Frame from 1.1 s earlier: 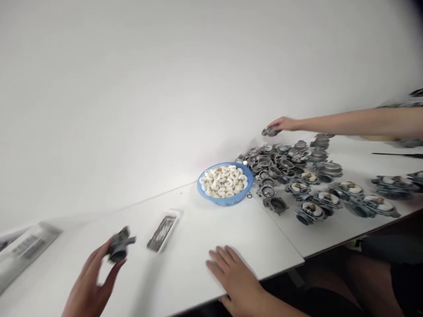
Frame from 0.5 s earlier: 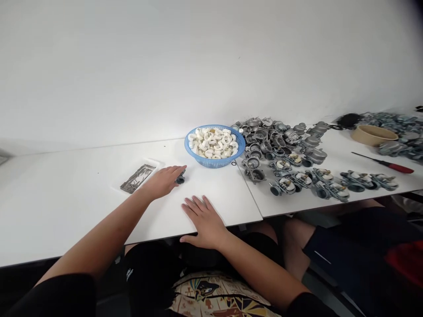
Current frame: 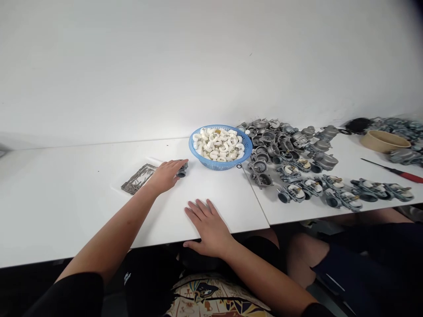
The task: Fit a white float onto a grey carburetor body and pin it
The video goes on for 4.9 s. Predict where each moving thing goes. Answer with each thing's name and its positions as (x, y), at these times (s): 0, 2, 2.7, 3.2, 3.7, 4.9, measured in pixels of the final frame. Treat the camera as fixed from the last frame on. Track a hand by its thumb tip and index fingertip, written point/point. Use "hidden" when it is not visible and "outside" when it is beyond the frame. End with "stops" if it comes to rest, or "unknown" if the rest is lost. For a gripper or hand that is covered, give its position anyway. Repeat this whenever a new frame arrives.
white plastic float: hidden hidden hidden (226, 136) (210, 149) (179, 179)
left hand: (178, 176)/(187, 161) (133, 160)/(126, 166) (152, 176)/(152, 185) (160, 178)/(159, 188) (163, 179)/(162, 188) (173, 182)/(173, 182)

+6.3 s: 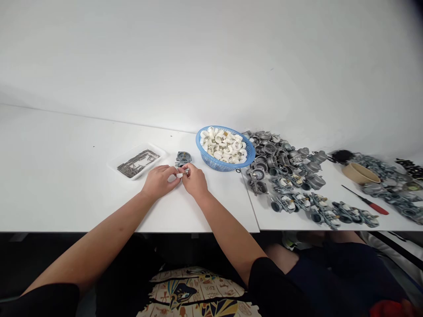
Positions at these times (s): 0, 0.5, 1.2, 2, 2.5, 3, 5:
white plastic float: (178, 174) (177, 174) (169, 162) (179, 153) (182, 154) (184, 158) (185, 159)
left hand: (177, 176)/(177, 175) (178, 177)/(174, 173) (174, 169)/(170, 156) (182, 156)/(181, 144) (185, 161)/(183, 151) (187, 164)/(186, 155) (190, 164)/(187, 156)
right hand: (179, 169)/(182, 170) (177, 169)/(188, 168) (179, 168)/(184, 169) (184, 168)/(194, 155) (178, 167)/(190, 153) (183, 168)/(187, 153) unknown

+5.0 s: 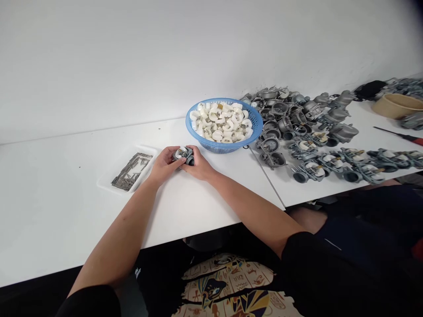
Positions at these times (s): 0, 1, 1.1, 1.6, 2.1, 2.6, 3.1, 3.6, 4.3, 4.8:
grey carburetor body: (187, 157) (184, 159) (183, 158) (176, 157) stops
white plastic float: (180, 153) (177, 154) (175, 153) stops
thin metal pin: hidden hidden hidden (181, 169) (181, 175) hidden hidden hidden (186, 180) hidden
left hand: (187, 158)/(181, 149) (182, 158)/(179, 148) (181, 158)/(178, 148) (179, 158)/(174, 145) (179, 156)/(175, 144) (178, 152)/(174, 143) (177, 152)/(174, 142) (178, 154)/(173, 143) stops

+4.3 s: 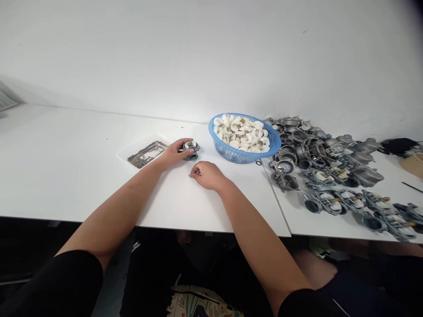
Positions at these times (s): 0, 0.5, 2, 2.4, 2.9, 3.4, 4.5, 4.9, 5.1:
thin metal pin: (196, 173) hidden (202, 151) stops
right hand: (193, 174)/(192, 177) (194, 178)/(187, 179) (203, 151)/(200, 150) (202, 153)/(198, 150) (205, 151)/(200, 149) (205, 153)/(198, 152) (204, 153)/(207, 148) stops

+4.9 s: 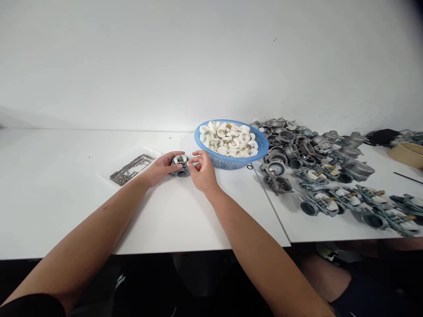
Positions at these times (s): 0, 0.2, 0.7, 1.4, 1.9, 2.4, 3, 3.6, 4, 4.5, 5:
right hand: (189, 164)/(193, 156) (190, 163)/(194, 156) (191, 164)/(192, 158) (190, 164)/(193, 159) (189, 164)/(191, 163) (190, 164)/(192, 161) (190, 165)/(194, 164) (192, 165)/(194, 164) (191, 165)/(193, 164) (188, 164)/(195, 161) (187, 164)/(193, 157)

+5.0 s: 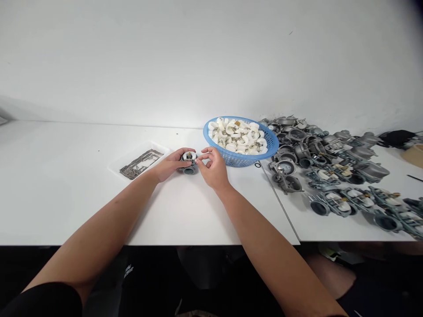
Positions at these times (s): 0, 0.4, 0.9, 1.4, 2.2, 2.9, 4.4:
right hand: (197, 160)/(203, 154) (196, 160)/(203, 152) (195, 161)/(201, 153) (195, 161)/(199, 154) (197, 165)/(201, 160) (196, 164)/(197, 164) (192, 166)/(197, 159)

